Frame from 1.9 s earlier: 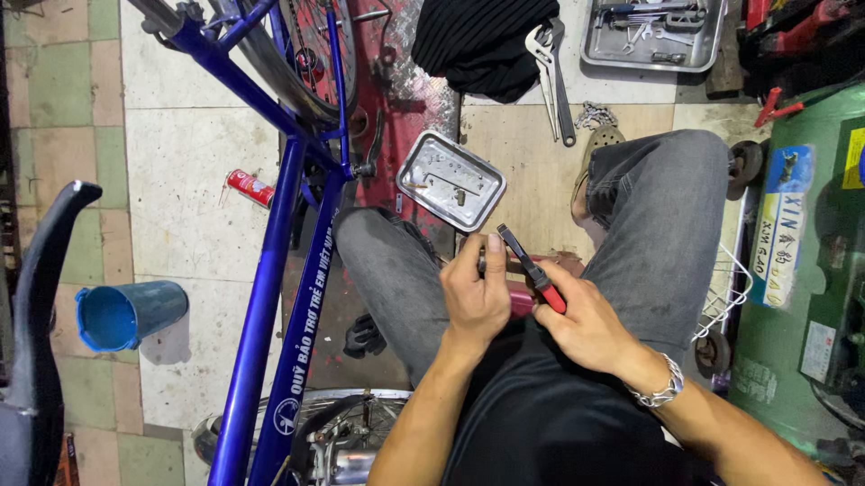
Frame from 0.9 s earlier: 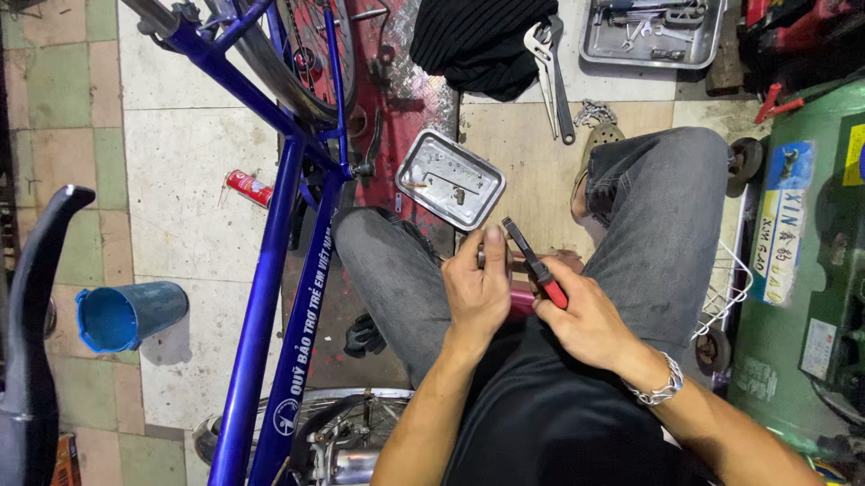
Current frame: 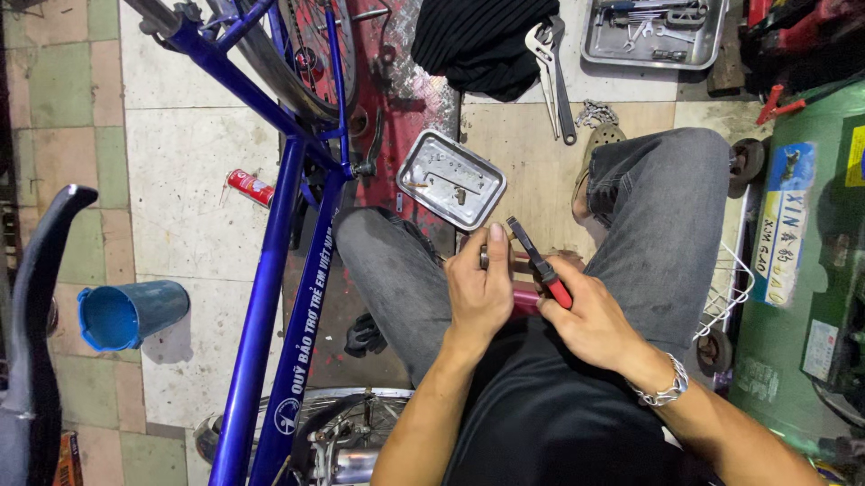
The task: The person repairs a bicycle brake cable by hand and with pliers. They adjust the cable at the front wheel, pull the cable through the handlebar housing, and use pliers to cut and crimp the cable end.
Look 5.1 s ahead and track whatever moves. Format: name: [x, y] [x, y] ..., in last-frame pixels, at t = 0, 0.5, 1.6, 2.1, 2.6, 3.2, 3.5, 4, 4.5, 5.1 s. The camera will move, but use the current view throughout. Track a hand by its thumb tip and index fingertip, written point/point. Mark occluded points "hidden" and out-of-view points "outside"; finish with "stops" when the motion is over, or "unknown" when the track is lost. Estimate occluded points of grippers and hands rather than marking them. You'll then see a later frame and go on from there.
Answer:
red-handled pliers: [541, 267] [541, 267] [576, 231] [529, 260] [440, 435] [462, 430] [461, 427] [450, 417] [464, 420] [477, 388]
small silver wrench: [484, 258] [486, 264] [453, 358] [460, 331] outside outside outside outside hidden hidden
red plastic stool: [524, 293] [524, 293] [517, 329] [539, 311] stops
blue bicycle: [296, 229] [296, 229] [296, 229] [296, 229] [305, 396] [274, 376] [252, 295] [244, 313] [233, 405] [233, 405]
small metal bolt: hidden hidden [546, 199] [495, 232] [395, 438] [413, 434] [412, 430] [402, 425] hidden hidden
left hand: [498, 229]/[503, 244] [500, 234]/[501, 240] [490, 319]/[485, 318] [466, 327]/[460, 321] [440, 461]/outside outside outside outside outside outside
right hand: [544, 303]/[539, 267] [544, 301]/[540, 269] [566, 268]/[563, 260] [523, 306]/[521, 299] [468, 461]/[461, 455] [482, 447]/[479, 445] [481, 443]/[477, 440] [474, 434]/[470, 430] [484, 438]/[481, 433] [495, 407]/[490, 403]

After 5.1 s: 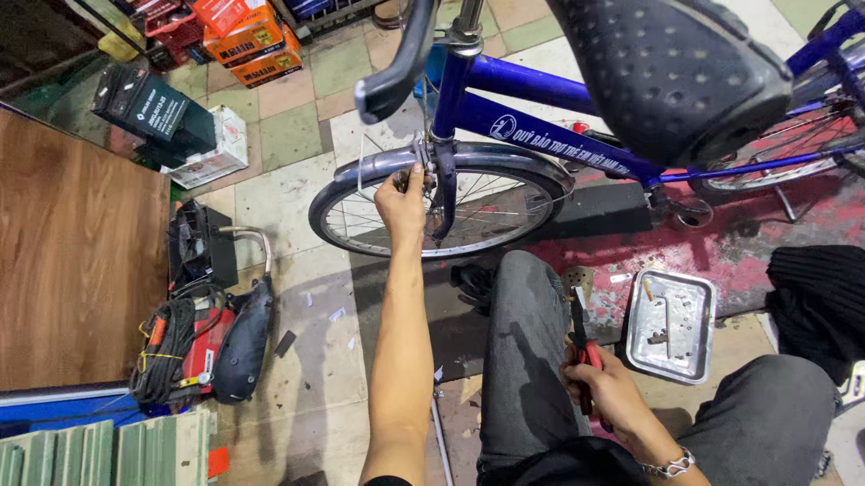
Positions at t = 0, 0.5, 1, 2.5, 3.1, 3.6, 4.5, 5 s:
red-handled pliers: [584, 344] [580, 347] [578, 336] [605, 396] [604, 396] [620, 401] [599, 417] [591, 396]
small silver wrench: hidden hidden [508, 318] [632, 324] hidden hidden [650, 328] [632, 317]
left hand: [418, 165]/[424, 175] [417, 177]/[418, 171] [548, 318]/[546, 301] [669, 309]/[654, 347] [669, 305]/[657, 344] [651, 304]/[640, 338] [681, 323]/[665, 332] [648, 318]/[645, 329]
right hand: [570, 369]/[567, 365] [566, 370]/[563, 365] [563, 372]/[563, 364] [636, 401]/[657, 368] [640, 390]/[656, 366] [647, 392]/[654, 380] [646, 394]/[651, 384] [609, 378]/[602, 389]

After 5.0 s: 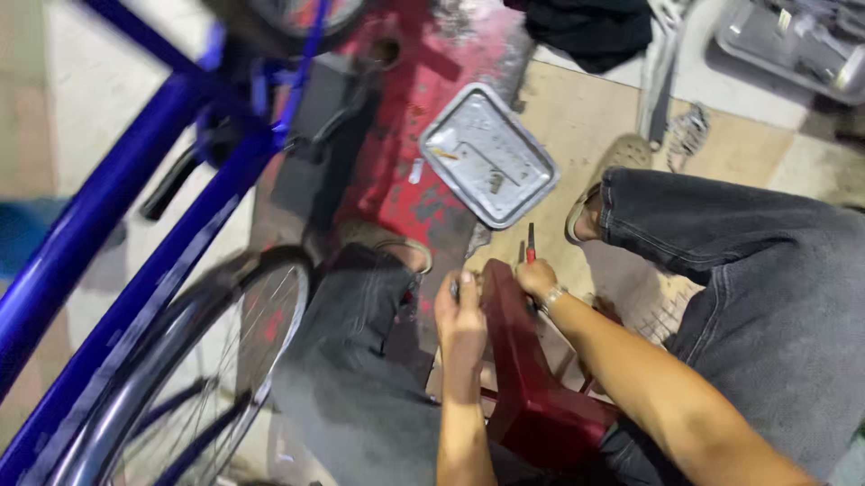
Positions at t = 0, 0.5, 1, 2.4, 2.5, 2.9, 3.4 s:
red-handled pliers: [530, 248] [557, 241] stops
small silver wrench: [456, 289] [490, 283] hidden outside outside outside outside
left hand: [468, 274]/[478, 281] [507, 266]/[501, 269] [584, 368]/[578, 370] outside outside outside [357, 461]/[371, 451]
right hand: [518, 263]/[523, 272] [529, 240]/[517, 249] [627, 398]/[628, 393] outside outside outside outside

